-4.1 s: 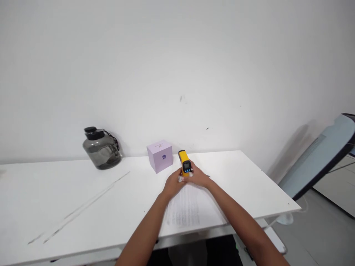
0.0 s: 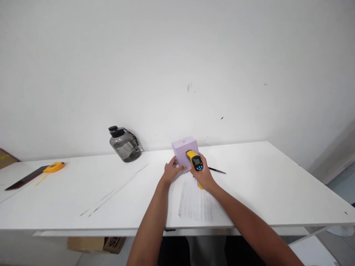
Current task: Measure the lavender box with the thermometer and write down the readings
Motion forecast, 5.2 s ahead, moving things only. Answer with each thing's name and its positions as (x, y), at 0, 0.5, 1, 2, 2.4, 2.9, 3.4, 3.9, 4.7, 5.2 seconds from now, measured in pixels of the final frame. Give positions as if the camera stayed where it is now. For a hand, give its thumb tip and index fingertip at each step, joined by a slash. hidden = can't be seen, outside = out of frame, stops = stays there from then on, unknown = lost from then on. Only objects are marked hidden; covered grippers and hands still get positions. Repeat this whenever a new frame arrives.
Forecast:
lavender box: hidden (183, 150) (182, 150) (174, 149) stops
black pen: (217, 171) (217, 171) (217, 171) (217, 171) (217, 171) (216, 167) (215, 164) (239, 192) (228, 182) (229, 182)
right hand: (190, 167)/(198, 153) (193, 165)/(203, 153) (192, 165)/(203, 153) (191, 165)/(196, 162) (191, 171)/(195, 159) (200, 160)/(208, 149) (225, 166)/(223, 167) (221, 177)/(219, 186) (213, 181)/(218, 188) (213, 180)/(219, 188)

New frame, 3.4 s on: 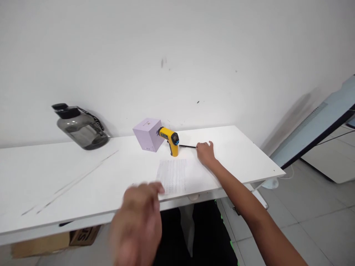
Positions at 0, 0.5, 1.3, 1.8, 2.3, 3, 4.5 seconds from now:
black pen: (189, 146) (207, 165) (198, 160) (198, 159) (197, 159) (197, 159) (185, 142)
left hand: (151, 193)/(147, 184) (179, 152)/(170, 146) (179, 151)/(174, 150) stops
right hand: (199, 147)/(197, 149) (194, 155)/(192, 164) (187, 161)/(191, 166) (187, 160)/(193, 166) (187, 160)/(192, 166) (188, 159)/(193, 166) (194, 143)/(192, 144)

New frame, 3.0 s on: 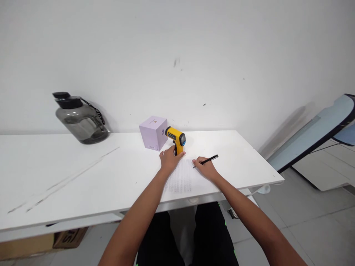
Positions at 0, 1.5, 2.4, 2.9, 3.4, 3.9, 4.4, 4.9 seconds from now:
yellow infrared thermometer: (176, 137) (175, 138) (184, 143) (185, 143) (184, 143) (183, 141) (183, 142) (191, 138)
lavender box: (153, 133) (153, 133) (153, 133) (154, 132) (154, 133) (167, 136) stops
black pen: (207, 160) (192, 142) (207, 142) stops
left hand: (184, 151)/(178, 150) (182, 153)/(177, 151) (187, 161)/(186, 157) (162, 143)/(159, 143) (163, 144)/(143, 141) (172, 149)/(164, 146) stops
right hand: (193, 160)/(197, 167) (197, 145)/(195, 145) (182, 157)/(180, 147) (179, 153)/(180, 152) (177, 156)/(181, 153) (178, 152)/(181, 151) (178, 153)/(180, 151) (186, 146)/(189, 140)

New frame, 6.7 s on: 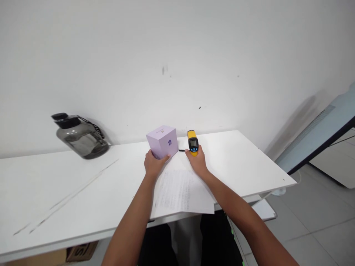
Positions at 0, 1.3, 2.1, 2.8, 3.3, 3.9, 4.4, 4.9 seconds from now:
yellow infrared thermometer: (193, 142) (179, 144) (177, 145) stops
lavender box: (163, 142) (154, 143) stops
black pen: (183, 151) (183, 151) (191, 150) (217, 177) (209, 175) stops
left hand: (169, 155)/(156, 151) (182, 157)/(172, 145) (178, 153)/(168, 143) (180, 153)/(171, 143) (180, 153)/(171, 143) (178, 152)/(169, 143) stops
right hand: (186, 149)/(191, 147) (178, 158)/(190, 139) (199, 152)/(196, 154) (199, 165)/(197, 167) (192, 174)/(198, 182) (193, 175)/(199, 181) stops

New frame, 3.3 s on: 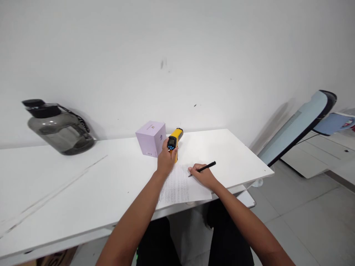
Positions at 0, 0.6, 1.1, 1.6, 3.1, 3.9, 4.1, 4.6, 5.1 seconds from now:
right hand: (188, 169)/(193, 176) (189, 169)/(194, 175) (190, 169)/(196, 175) (190, 167)/(197, 174) (192, 161)/(194, 165) stops

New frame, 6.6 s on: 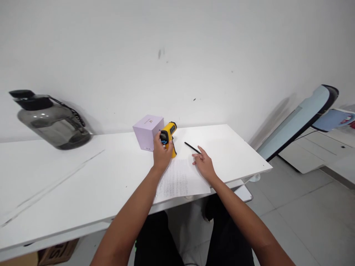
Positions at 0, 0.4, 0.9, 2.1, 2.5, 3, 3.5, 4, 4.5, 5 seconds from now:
yellow infrared thermometer: (168, 134) (191, 138) (204, 148) (177, 140) (177, 141) (187, 134) (186, 135) (172, 144) (172, 148) (172, 148)
lavender box: (148, 132) (148, 132) (148, 132) (160, 134) (160, 133) (153, 132) (152, 131) (146, 131) stops
black pen: (193, 149) (201, 152) (201, 152) (201, 152) (201, 152) (201, 152) (201, 152) (201, 152) (201, 152) (193, 141)
left hand: (171, 141)/(160, 131) (184, 151)/(183, 138) (192, 160)/(201, 152) (165, 143)/(155, 138) (165, 142)/(156, 138) (162, 140)/(145, 137) (161, 141)/(140, 139) (157, 140)/(134, 140) stops
right hand: (195, 155)/(196, 146) (187, 161)/(195, 142) (191, 158)/(191, 150) (172, 149)/(173, 148) (172, 149)/(172, 148) (181, 139)/(184, 137) (179, 140)/(184, 137) (171, 154)/(173, 145) (182, 142)/(180, 142) (193, 142)/(191, 142)

